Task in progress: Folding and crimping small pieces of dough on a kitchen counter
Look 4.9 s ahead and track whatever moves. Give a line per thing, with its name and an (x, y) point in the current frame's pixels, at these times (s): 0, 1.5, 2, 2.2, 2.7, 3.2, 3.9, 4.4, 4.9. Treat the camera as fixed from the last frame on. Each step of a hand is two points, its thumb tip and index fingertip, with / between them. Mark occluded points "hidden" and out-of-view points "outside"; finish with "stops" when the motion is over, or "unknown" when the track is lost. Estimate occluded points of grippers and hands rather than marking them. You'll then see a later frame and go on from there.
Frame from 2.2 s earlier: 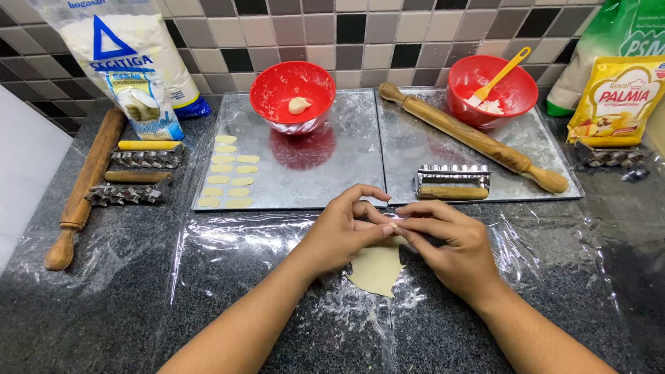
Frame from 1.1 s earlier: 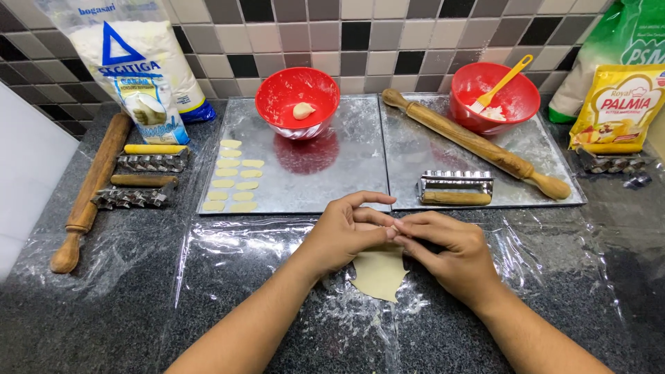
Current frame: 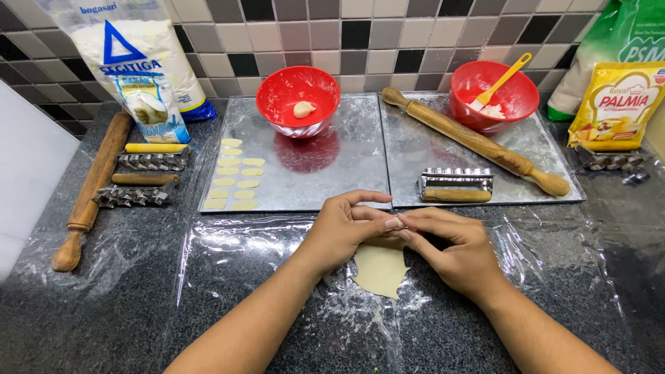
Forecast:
flat dough sheet: (379, 269) (379, 269) (379, 269) (379, 269) (379, 269) (379, 269) (381, 267) (392, 263) (405, 273)
tiny dough ball: (399, 223) (393, 232) (401, 230) (401, 226) (393, 215) (385, 204) stops
left hand: (396, 228)/(392, 200) (395, 240)/(395, 201) (393, 232)/(396, 201) (394, 230)/(394, 198) (351, 179)/(353, 178) (361, 195)/(365, 190) (383, 245)/(379, 238) (403, 240)/(400, 242) (397, 231)/(402, 217)
right hand: (400, 231)/(395, 224) (393, 242)/(390, 231) (395, 238)/(397, 218) (396, 233)/(399, 219) (388, 241)/(390, 202) (405, 234)/(401, 204) (400, 243)/(406, 202) (393, 284)/(390, 212) (406, 269)/(398, 220)

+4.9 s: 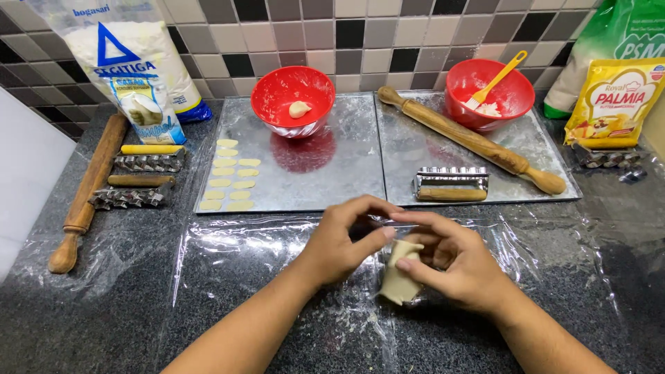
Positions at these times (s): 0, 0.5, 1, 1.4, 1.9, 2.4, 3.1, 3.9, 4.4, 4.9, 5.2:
flat dough sheet: (400, 272) (391, 261) (393, 252) (402, 253) (394, 253) stops
metal roller cutter with wooden handle: (451, 185) (451, 185) (451, 185) (450, 187) (449, 201) (443, 247) (440, 248) (436, 245) (433, 245) (442, 247) (441, 248)
left hand: (392, 231)/(397, 216) (391, 244)/(388, 242) (379, 229)/(379, 218) (393, 253)/(398, 247) (388, 241)/(396, 231) (403, 260)/(413, 238) (401, 263)/(410, 241) (401, 264)/(408, 244) (400, 267)/(403, 242) (407, 268)/(408, 241) (409, 268)/(408, 241)
right hand: (402, 268)/(394, 219) (407, 250)/(401, 226) (416, 225)/(412, 212) (443, 204)/(434, 193) (449, 201)/(437, 191) (428, 244)/(416, 240) (423, 245)/(414, 241) (419, 242)/(418, 244) (417, 245)/(425, 249) (424, 247)/(426, 245) (420, 249)/(432, 251)

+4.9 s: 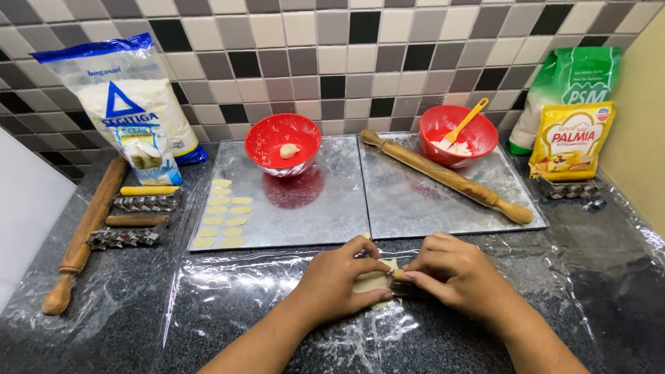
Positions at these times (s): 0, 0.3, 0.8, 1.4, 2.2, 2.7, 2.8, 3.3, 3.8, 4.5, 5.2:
metal roller cutter with wooden handle: (418, 276) (419, 277) (415, 277) (437, 220) stops
ragged dough scrap: hidden hidden hidden hidden hidden hidden hidden hidden (392, 273) (403, 275) (410, 262)
left hand: (390, 298)/(390, 272) (391, 298)/(390, 272) (369, 273)/(381, 255) (371, 269)/(384, 257) (376, 271)/(390, 249) (384, 274)/(391, 249) (385, 277)/(391, 247) (384, 266)/(388, 244) (378, 262)/(380, 239) (398, 302)/(393, 284) (391, 297)/(386, 293)
right hand: (403, 277)/(406, 275) (401, 279)/(412, 281) (404, 279)/(411, 279) (418, 230)/(423, 226) (397, 270)/(384, 244) (396, 267)/(386, 237) (396, 268)/(388, 235) (402, 279)/(389, 234) (401, 294)/(386, 240) (401, 281)/(397, 232) (413, 256)/(414, 226)

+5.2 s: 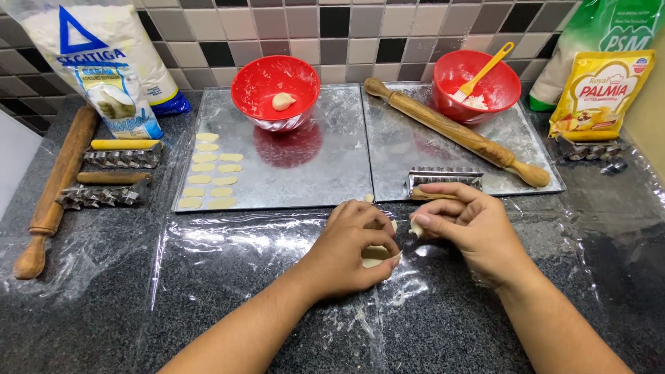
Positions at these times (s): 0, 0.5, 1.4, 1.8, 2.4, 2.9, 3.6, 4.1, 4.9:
ragged dough scrap: (416, 226) (402, 228) (399, 221) (400, 221) (411, 217) (401, 220) (399, 225) stops
left hand: (394, 264)/(389, 259) (391, 236)/(395, 229) (397, 243)/(396, 237) (385, 227)/(393, 227) (387, 226)/(391, 225) (392, 237)/(393, 233) stops
right hand: (420, 220)/(421, 188) (404, 227)/(409, 193) (407, 223)/(416, 186) (404, 225)/(412, 186) (415, 213)/(423, 182) (408, 217)/(418, 187) (400, 224)/(409, 192) stops

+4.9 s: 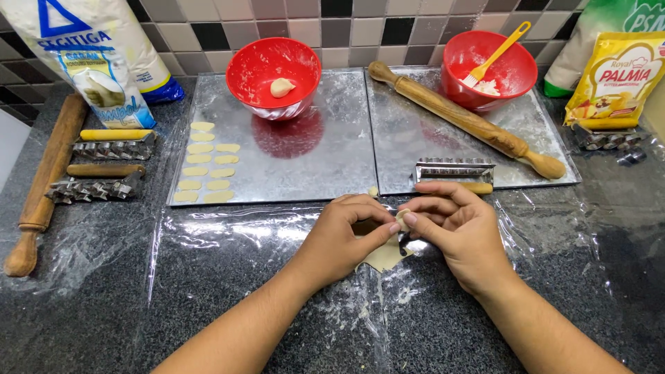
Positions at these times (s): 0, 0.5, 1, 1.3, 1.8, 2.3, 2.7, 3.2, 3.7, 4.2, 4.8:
flat dough sheet: (383, 253) (388, 252) (372, 242) stops
small oval dough piece: hidden hidden hidden (389, 220) (389, 216) (326, 175) (280, 145) (243, 135) (231, 136) (225, 137) (225, 137)
ragged dough scrap: (403, 220) (418, 209) hidden hidden hidden hidden hidden hidden hidden hidden hidden
left hand: (395, 229)/(396, 227) (390, 238)/(390, 237) (395, 235)/(391, 193) (391, 217)/(381, 178) (385, 212)/(374, 184) (321, 190)/(316, 150) (280, 145)/(225, 88) (227, 132)/(175, 97) (215, 134)/(169, 102) (207, 121)/(174, 106) (212, 120)/(171, 88)
right hand: (405, 218)/(415, 185) (423, 203)/(433, 176) (404, 221)/(400, 192) (396, 232)/(401, 189) (403, 219)/(411, 186) (398, 219)/(403, 191) (401, 216)/(403, 192) stops

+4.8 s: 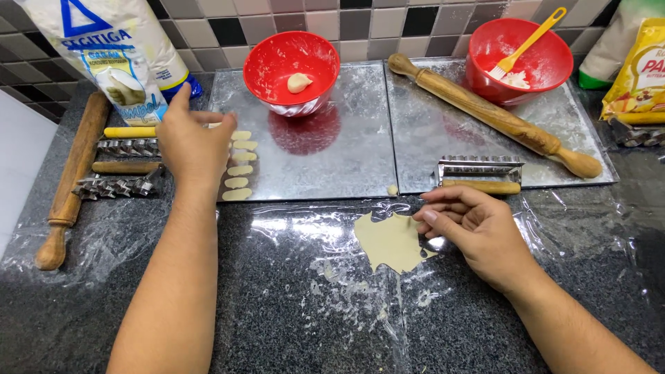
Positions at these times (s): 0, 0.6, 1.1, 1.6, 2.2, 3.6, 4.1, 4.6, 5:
tiny dough ball: (392, 190) (392, 190) (392, 190) (392, 190) (392, 190) (412, 200) (425, 222) (425, 214) (421, 211)
small oval dough piece: (241, 135) (241, 135) (272, 129) (249, 136) stops
left hand: (230, 118)/(190, 86) (223, 130)/(186, 101) (264, 128)/(217, 86) (235, 130)/(178, 100) (214, 111)/(181, 93) (406, 206)/(407, 164) (426, 233)/(423, 185) (423, 220)/(417, 178) (419, 214)/(417, 180)
right hand: (425, 215)/(423, 196) (425, 216)/(423, 196) (425, 216)/(421, 198) (425, 216)/(421, 200) (424, 217)/(421, 200) (435, 225)/(438, 202) (434, 234)/(439, 194) (425, 222)/(428, 207) (425, 221)/(425, 206)

